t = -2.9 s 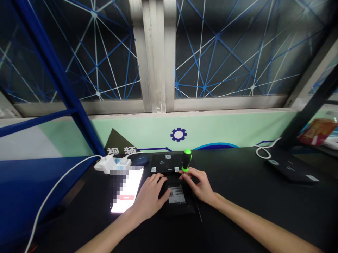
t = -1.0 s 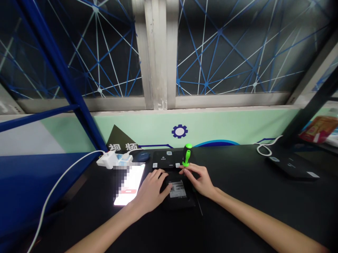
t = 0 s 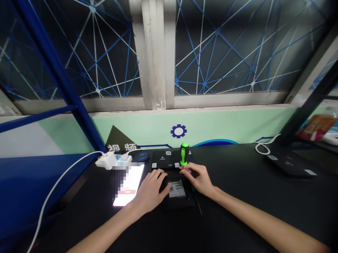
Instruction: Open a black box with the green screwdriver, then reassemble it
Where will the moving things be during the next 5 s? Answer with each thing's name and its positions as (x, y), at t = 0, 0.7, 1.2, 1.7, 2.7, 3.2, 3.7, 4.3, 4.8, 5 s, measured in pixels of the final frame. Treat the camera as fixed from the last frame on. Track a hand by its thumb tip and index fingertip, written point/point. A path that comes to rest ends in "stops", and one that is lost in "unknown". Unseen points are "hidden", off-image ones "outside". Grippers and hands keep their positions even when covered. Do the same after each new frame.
green and black screwdriver: (184, 157) (186, 158) (186, 160) (192, 157) (192, 156) (189, 156) (189, 157) (186, 157) stops

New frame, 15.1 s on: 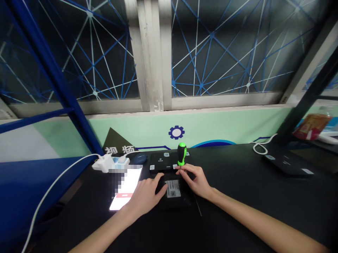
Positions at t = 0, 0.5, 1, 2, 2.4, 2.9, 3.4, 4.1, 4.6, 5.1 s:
green and black screwdriver: (181, 157) (182, 157) (182, 158) (192, 156) (191, 156) (188, 157) (184, 159) (186, 160) (180, 159) (183, 158)
left hand: (166, 184)/(163, 175) (166, 183)/(163, 176) (166, 183)/(163, 176) (163, 182)/(156, 182) (164, 183)/(151, 197) (164, 185)/(161, 172) stops

